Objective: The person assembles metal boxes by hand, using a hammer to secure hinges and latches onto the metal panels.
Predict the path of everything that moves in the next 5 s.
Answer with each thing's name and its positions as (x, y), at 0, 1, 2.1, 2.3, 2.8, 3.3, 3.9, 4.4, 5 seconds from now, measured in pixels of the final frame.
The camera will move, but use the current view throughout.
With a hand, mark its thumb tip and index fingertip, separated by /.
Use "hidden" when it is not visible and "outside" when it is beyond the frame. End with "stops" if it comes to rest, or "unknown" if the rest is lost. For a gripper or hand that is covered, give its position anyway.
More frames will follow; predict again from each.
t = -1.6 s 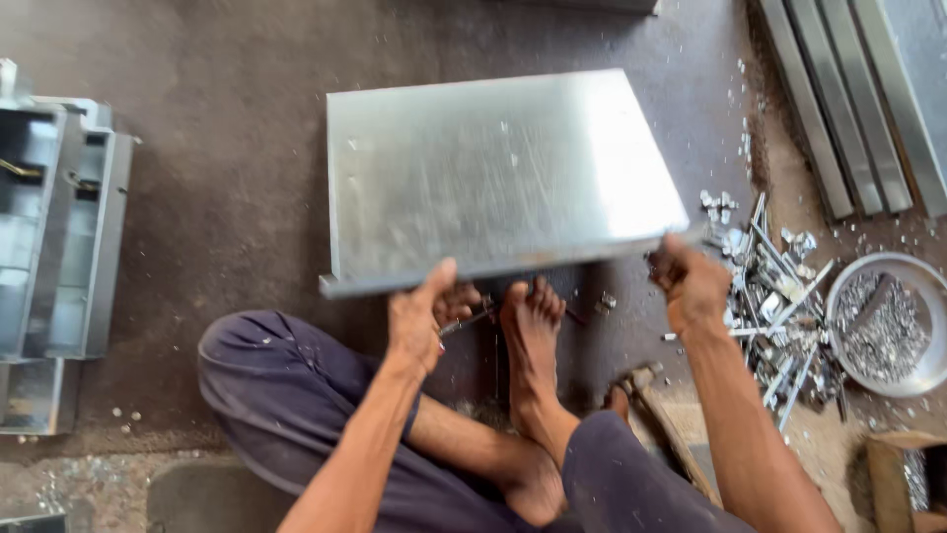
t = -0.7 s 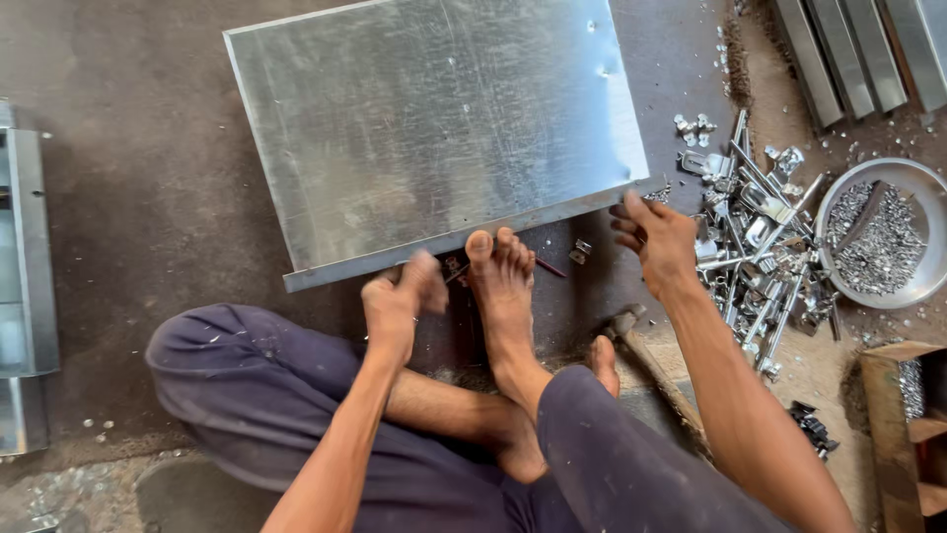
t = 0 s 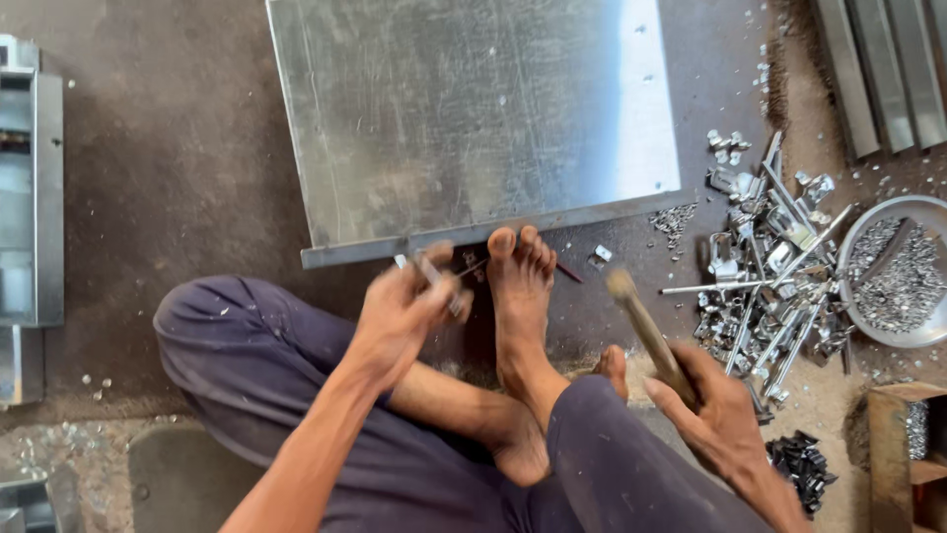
wooden-handled hammer: (656, 343) (575, 252) (623, 252) (635, 266) (639, 282) (657, 237) (627, 228) (672, 252) (624, 259)
round-headed steel punch: (429, 274) (496, 211) (523, 183) (518, 192) (526, 194) (556, 149) (560, 167) (559, 176) (549, 174)
left hand: (446, 283)/(449, 251) (499, 210)/(495, 198) (513, 204)/(519, 180) (517, 207)/(520, 176) (517, 208)/(523, 191) (548, 168)/(556, 149) (548, 171)/(554, 157) (556, 187)/(558, 175) (531, 187)/(542, 175)
right hand: (659, 377)/(670, 350) (629, 314)/(625, 298) (648, 326)/(648, 301) (664, 336)/(659, 320) (649, 329)/(649, 301) (679, 310)/(678, 305) (664, 288)/(659, 288) (688, 318)/(679, 315) (646, 325)/(644, 325)

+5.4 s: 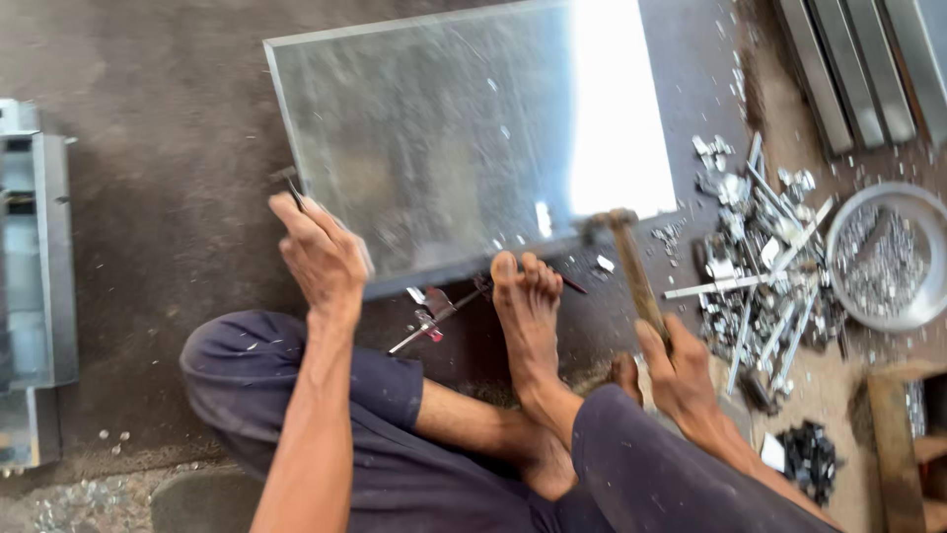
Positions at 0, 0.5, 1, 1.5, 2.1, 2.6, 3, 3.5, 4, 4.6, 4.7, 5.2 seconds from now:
wooden-handled hammer: (636, 281) (532, 207) (582, 172) (655, 134) (724, 101) (598, 203) (641, 332) (627, 334) stops
round-headed steel punch: (293, 187) (367, 126) (480, 130) (485, 130) (512, 120) (503, 130) (491, 257) (479, 385) stops
small shiny latch bracket: hidden hidden hidden hidden hidden hidden hidden hidden hidden (492, 259) (511, 251) (507, 256)
left hand: (313, 213)/(309, 217) (404, 133)/(407, 124) (482, 147)/(483, 131) (486, 151)/(485, 141) (513, 137)/(513, 126) (503, 129)/(510, 121) (479, 340)/(460, 311) (446, 338)/(410, 289) (419, 327)/(426, 304) (495, 277)/(497, 260) (510, 267)/(514, 247) (512, 285)/(510, 260)
right hand: (642, 334)/(646, 344) (563, 258)/(575, 269) (607, 248)/(607, 259) (617, 228)/(614, 228) (686, 233)/(678, 240) (620, 278)/(629, 282) (671, 363)/(695, 345) (668, 269)/(663, 253) (668, 226)/(671, 217) (605, 269)/(606, 269) (569, 277)/(567, 272) (546, 269)/(542, 253)

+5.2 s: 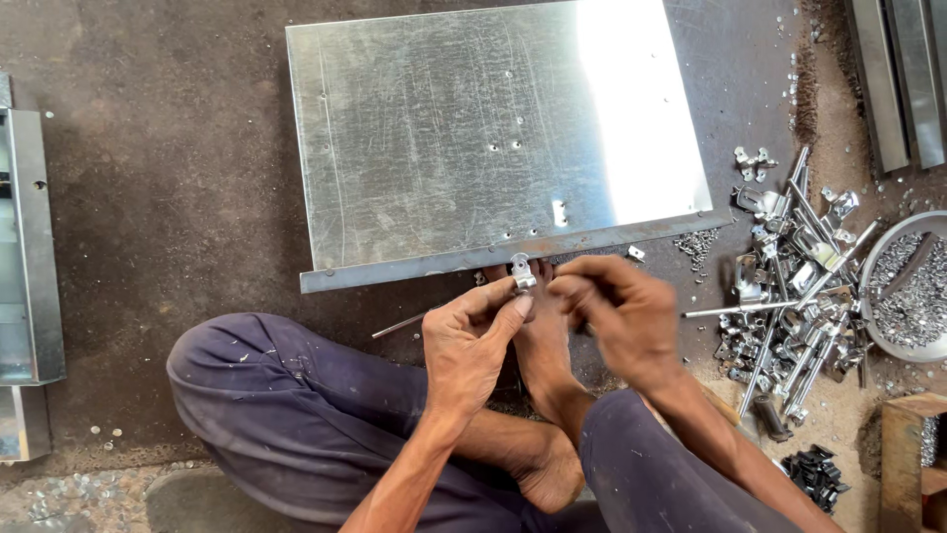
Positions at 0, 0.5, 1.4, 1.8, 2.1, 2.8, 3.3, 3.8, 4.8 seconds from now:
galvanized sheet-metal box lid: (500, 136) (500, 136) (512, 144) (491, 39) (587, 37) (440, 114) (426, 86) (434, 132) (450, 133)
wooden-handled hammer: (644, 359) (644, 359) (644, 359) (644, 359) (644, 359) (644, 359) (644, 359) (644, 359) (605, 306)
rectangular steel anvil block: hidden hidden hidden hidden hidden (517, 243) (505, 215) hidden hidden
small shiny latch bracket: (522, 272) (541, 294) (521, 250) hidden hidden hidden hidden hidden hidden
left hand: (527, 304)/(525, 276) (530, 317)/(533, 291) (531, 300)/(528, 292) (472, 317)/(463, 238) (547, 265)/(552, 239) (448, 199)/(457, 202) (429, 155)/(439, 158) (476, 254)/(480, 247) (473, 265)/(480, 254)
right hand: (563, 288)/(560, 269) (553, 289)/(545, 280) (531, 279)/(529, 223) (575, 199)/(614, 178) (630, 172)/(654, 177) (500, 272)/(522, 230) (491, 198)/(526, 161) (602, 231)/(611, 225) (635, 375)/(624, 360)

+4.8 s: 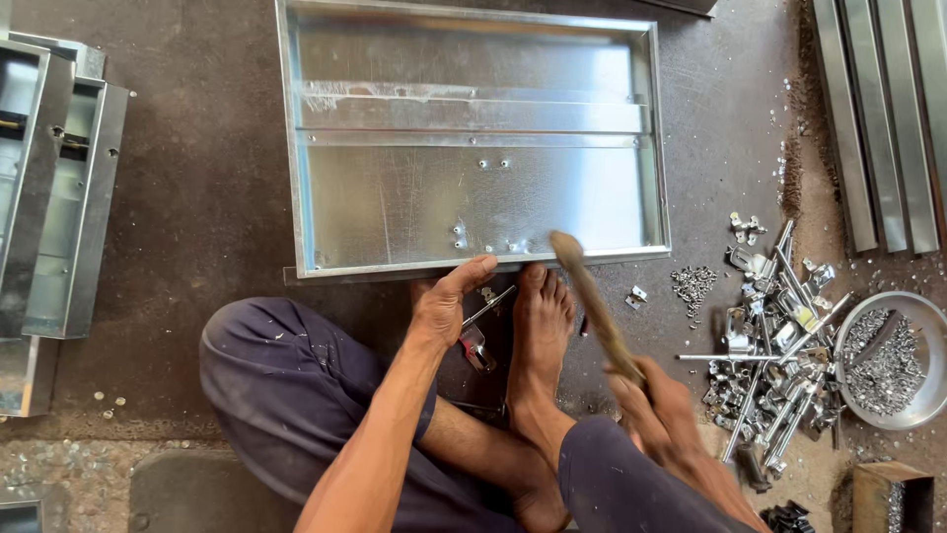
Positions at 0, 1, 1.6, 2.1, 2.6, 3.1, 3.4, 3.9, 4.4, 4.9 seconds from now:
galvanized sheet-metal box lid: (476, 145) (479, 131) (505, 150) (519, 138) (541, 133) (547, 146) (568, 141) (541, 132) (583, 126) (583, 126)
wooden-handled hammer: (602, 318) (628, 263) (666, 132) (680, 160) (624, 267) (848, 274) (689, 326) (651, 338) stops
small shiny latch bracket: (636, 296) (636, 296) (636, 296) (636, 296) (636, 296) (636, 296) (636, 296) (636, 296) (650, 282) (625, 284)
left hand: (482, 268)/(488, 260) (484, 243)/(468, 223) (465, 229)/(465, 236) (523, 245)/(509, 233) (506, 248)/(492, 228) (505, 250)/(488, 225) (511, 259)/(484, 233) (540, 247)/(566, 273) (642, 275)/(656, 274) (614, 291)/(618, 279)
right hand: (623, 388)/(614, 375) (638, 329)/(629, 312) (607, 245)/(634, 225) (624, 254)/(646, 251) (621, 339)/(617, 334) (691, 367)/(675, 362) (663, 396)/(661, 396) (708, 337)/(719, 328) (701, 313)/(706, 313) (634, 309)/(644, 298)

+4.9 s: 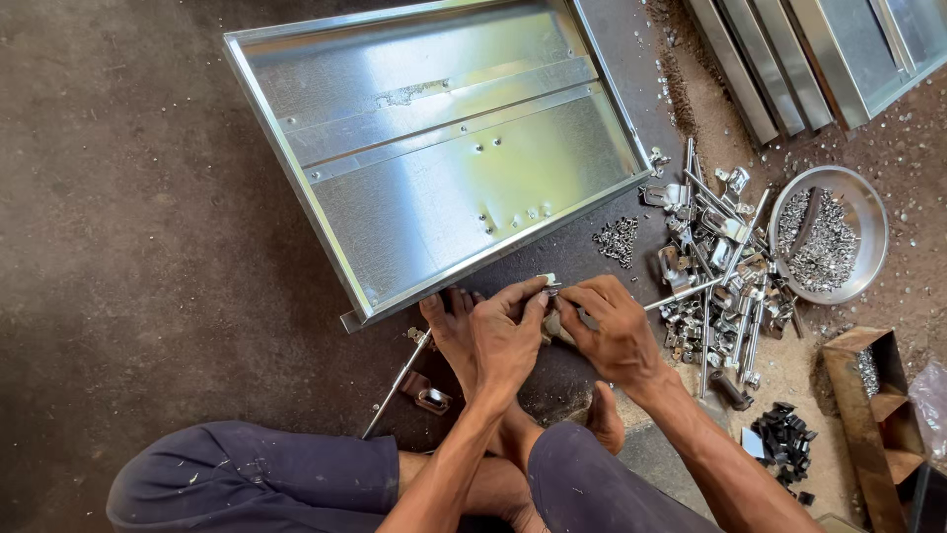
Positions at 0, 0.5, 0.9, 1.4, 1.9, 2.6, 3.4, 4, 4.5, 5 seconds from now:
galvanized sheet-metal box lid: (441, 145) (441, 145) (441, 145) (473, 142) (467, 19) (450, 14) (470, 197) (455, 147) (425, 191) (413, 196)
small shiny latch bracket: (549, 284) (549, 302) (557, 326) (570, 311) (435, 59) (392, 35) hidden hidden hidden hidden
left hand: (540, 299)/(540, 283) (544, 306)/(543, 282) (552, 327)/(545, 282) (503, 251)/(509, 238) outside (382, 2)/outside (467, 335)/(449, 320) (399, 227)/(398, 233) (402, 314)/(413, 305) (430, 334)/(425, 325)
right hand: (565, 311)/(571, 295) (582, 303)/(574, 285) (572, 332)/(565, 306) (589, 314)/(577, 291) (457, 79)/(457, 53) (396, 43)/(415, 17) (499, 265)/(495, 270) (486, 226)/(478, 230) (529, 276)/(530, 260) (541, 275)/(554, 263)

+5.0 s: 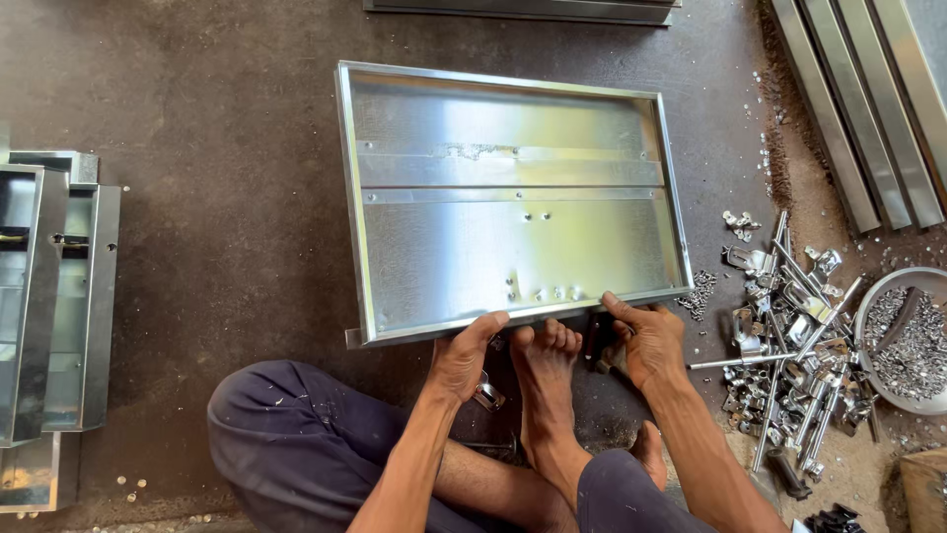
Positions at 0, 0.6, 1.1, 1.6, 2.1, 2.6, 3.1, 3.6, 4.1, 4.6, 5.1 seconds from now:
galvanized sheet-metal box lid: (511, 203) (515, 201) (514, 195) (523, 194) (525, 193) (530, 183) (514, 216) (547, 168) (552, 197) (548, 182) (541, 160)
wooden-handled hammer: hidden (655, 404) (581, 340) (562, 323) (561, 314) (811, 457) (650, 371) (641, 331) (654, 345) (665, 357) (676, 368)
left hand: (499, 326)/(495, 317) (488, 326)/(492, 315) (488, 320)/(497, 312) (492, 320)/(495, 309) (490, 315)/(491, 306) (485, 312)/(487, 305) (483, 289)/(488, 287) (472, 215)/(474, 225) (461, 288)/(508, 279) (402, 202)/(358, 204) (450, 239)/(407, 244)
right hand: (611, 300)/(625, 294) (673, 438)/(691, 415) (618, 399)/(619, 411) (602, 372)/(621, 399) (609, 369)/(622, 392) (622, 389)/(615, 377) (671, 401)/(685, 385) (497, 330)/(489, 286) (531, 294)/(539, 259) (555, 316)/(574, 263) (692, 414)/(686, 402)

